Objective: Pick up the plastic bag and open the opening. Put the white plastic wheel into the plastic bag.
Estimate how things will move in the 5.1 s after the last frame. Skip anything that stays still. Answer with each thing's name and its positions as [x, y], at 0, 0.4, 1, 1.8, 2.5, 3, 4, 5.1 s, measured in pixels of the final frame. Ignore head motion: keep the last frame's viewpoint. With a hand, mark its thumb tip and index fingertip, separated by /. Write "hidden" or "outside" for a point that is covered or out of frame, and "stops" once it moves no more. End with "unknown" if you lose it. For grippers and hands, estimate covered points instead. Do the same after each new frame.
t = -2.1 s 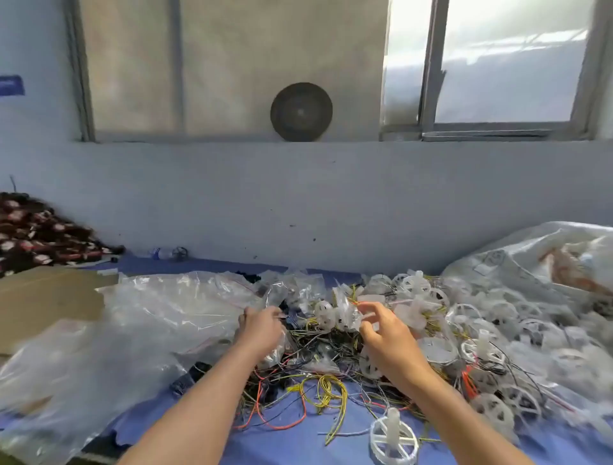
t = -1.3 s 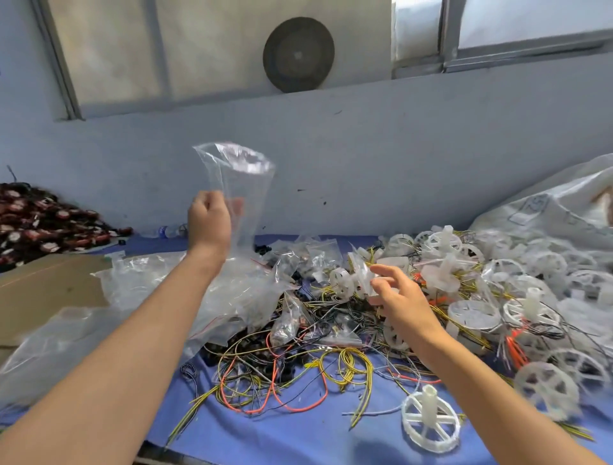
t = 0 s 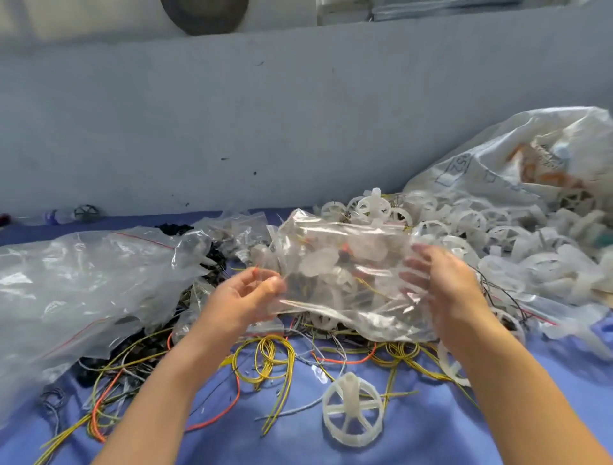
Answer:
clear zip bag with red seal: [350, 276] [351, 253] [351, 287] [361, 312] [391, 330] [395, 342] [403, 348] [369, 310]
white plastic wheel: [352, 409] [352, 409] [328, 396] [297, 378] [243, 302] [269, 302] [274, 303] hidden
left hand: [281, 281]/[283, 282] [281, 261]/[267, 246] [397, 382]/[411, 389] [303, 363]/[305, 349] [230, 307]/[235, 307] [254, 308]/[274, 307] [260, 308]/[268, 308] [302, 321]/[307, 318]
right hand: [421, 251]/[405, 246] [444, 251]/[427, 244] [427, 266]/[412, 265] [365, 287]/[359, 253] [294, 315]/[297, 316] [325, 346]/[309, 316] [310, 357]/[311, 340] [302, 324]/[296, 327]

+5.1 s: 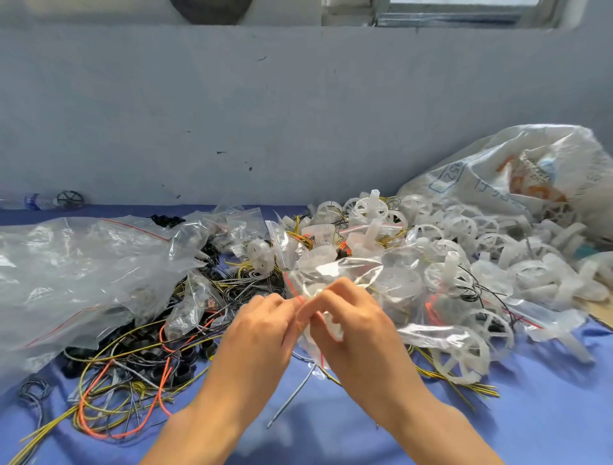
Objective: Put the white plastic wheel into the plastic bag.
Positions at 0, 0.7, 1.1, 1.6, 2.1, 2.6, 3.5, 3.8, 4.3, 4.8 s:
clear zip bag with red seal: [374, 302] [356, 314] [337, 378] [320, 391] [330, 396] [316, 389] [341, 387] [341, 387] [341, 387] [321, 392]
white plastic wheel: hidden [354, 309] [368, 336] [390, 378] [400, 375] [398, 380] [404, 373] stops
white plastic wheel: [325, 302] [325, 302] [325, 302] [325, 302] [325, 302] [325, 302] [327, 296] [311, 270] [310, 282] [230, 313]
left hand: [306, 311]/[308, 310] [280, 353]/[298, 342] unknown
right hand: [307, 314]/[300, 317] [260, 343]/[235, 349] [267, 345]/[243, 351] [358, 292]/[357, 272] [382, 315]/[372, 319] [356, 300]/[346, 294] [366, 306]/[363, 312] [372, 283]/[362, 269] [313, 283]/[314, 284] [291, 325]/[259, 315]

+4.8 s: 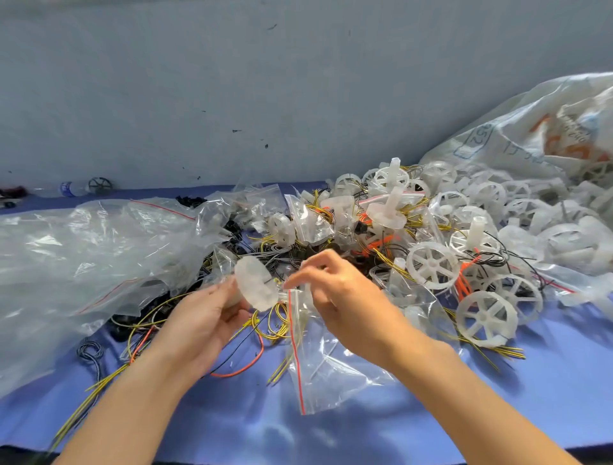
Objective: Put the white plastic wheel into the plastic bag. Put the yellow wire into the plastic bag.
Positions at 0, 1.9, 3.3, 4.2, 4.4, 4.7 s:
clear zip bag with red seal: [345, 353] [341, 352] [347, 370] stops
white plastic wheel: [255, 283] [332, 353] [374, 359] stops
looped yellow wire bundle: [276, 324] hidden [281, 324] [282, 257] [280, 257] [293, 248]
left hand: [241, 281]/[255, 285] [309, 343]/[316, 350] [296, 313]/[284, 307] [267, 263]/[282, 268] [281, 259]/[284, 252] [282, 243]/[286, 250]
right hand: [313, 290]/[282, 282] [309, 296]/[294, 293] [312, 299]/[303, 305] [301, 264]/[299, 274] [302, 261]/[295, 266] [322, 239]/[315, 240]

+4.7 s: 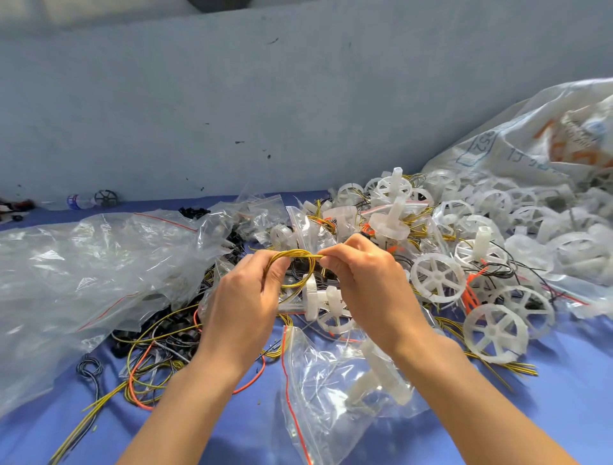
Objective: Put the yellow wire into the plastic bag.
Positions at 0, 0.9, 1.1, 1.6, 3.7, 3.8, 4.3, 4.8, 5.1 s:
clear zip bag with red seal: [347, 388] [347, 388] [347, 388] [345, 398] [340, 362] [340, 362] [352, 366] stops
looped yellow wire bundle: [294, 265] [280, 239] [310, 237] [245, 281] [323, 346] [328, 337] [371, 327] stops
thin yellow wire loop: hidden hidden hidden hidden hidden [390, 270] [387, 267] [407, 246] [416, 216]
left hand: [283, 257]/[288, 264] [252, 229]/[281, 240] [294, 246]/[315, 258] [233, 287]/[248, 298] [316, 344]/[330, 336] [293, 335]/[311, 329] [239, 284]/[262, 274] [316, 250]/[339, 246] [337, 253]/[360, 248]
right hand: [324, 253]/[317, 253] [296, 266]/[288, 267] [291, 271]/[285, 291] [263, 329]/[274, 334] [328, 303]/[312, 300] [331, 297]/[316, 292] [394, 275]/[400, 270] [416, 241]/[412, 249] [428, 201]/[415, 209]

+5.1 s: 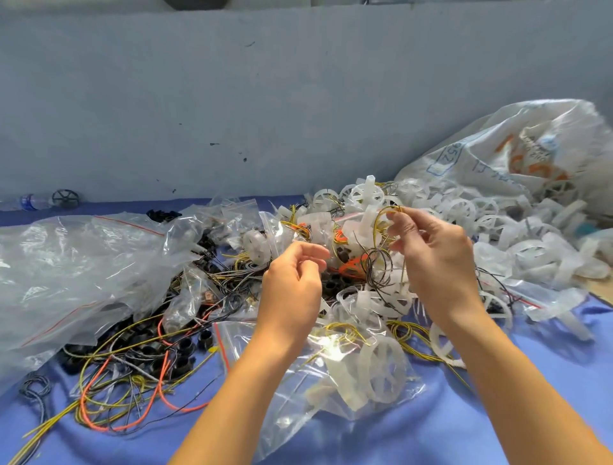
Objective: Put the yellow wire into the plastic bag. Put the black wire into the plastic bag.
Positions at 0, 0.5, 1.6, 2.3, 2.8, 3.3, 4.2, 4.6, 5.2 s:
clear zip bag with red seal: [321, 379] [321, 379] [321, 379] [321, 379] [321, 379] [321, 379] [297, 386] [291, 390] [288, 398]
thin black wire bundle: [379, 268] [386, 306] [245, 214] [287, 250] [311, 242] [282, 211] [195, 291] [205, 365] hidden
thin yellow wire loop: [383, 228] [363, 249] [354, 226] [321, 287] stops
left hand: [308, 264]/[330, 259] [321, 290]/[338, 288] [236, 208]/[253, 217] [293, 248]/[301, 246] [287, 243]/[293, 257] [250, 216]/[272, 224] [184, 298]/[201, 308] [185, 379]/[181, 388] unknown
right hand: [396, 213]/[384, 221] [380, 227]/[372, 235] [380, 202]/[372, 200] [296, 252]/[280, 239] [341, 233]/[329, 247] [288, 258]/[277, 275] [265, 315]/[218, 325] [239, 337]/[223, 352] [235, 350]/[216, 356]

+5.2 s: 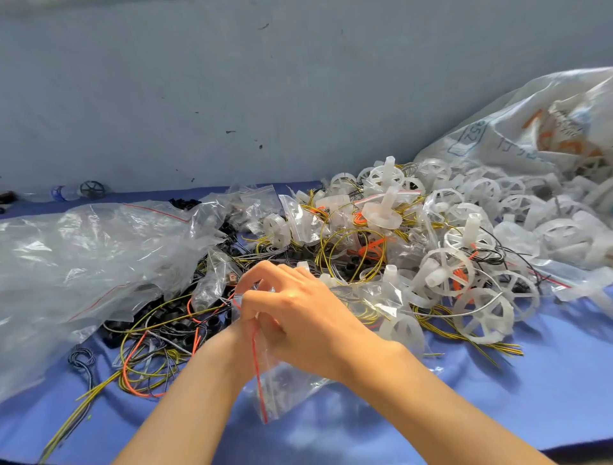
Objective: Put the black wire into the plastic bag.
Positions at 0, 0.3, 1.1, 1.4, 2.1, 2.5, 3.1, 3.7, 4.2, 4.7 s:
clear zip bag with red seal: [316, 364] [323, 363] [310, 353] [324, 367] stops
light grey wire bundle: hidden hidden hidden hidden [280, 259] [280, 210] [320, 229] [293, 241] [301, 227] [296, 250]
right hand: [265, 320]/[248, 325] [274, 318]/[260, 325] [291, 308]/[279, 312] [287, 313]/[265, 334] [341, 243]/[320, 246] [363, 223]/[341, 216] [329, 227]/[326, 245] [320, 246]/[313, 273] [301, 247]/[296, 272] [272, 269]/[303, 279]

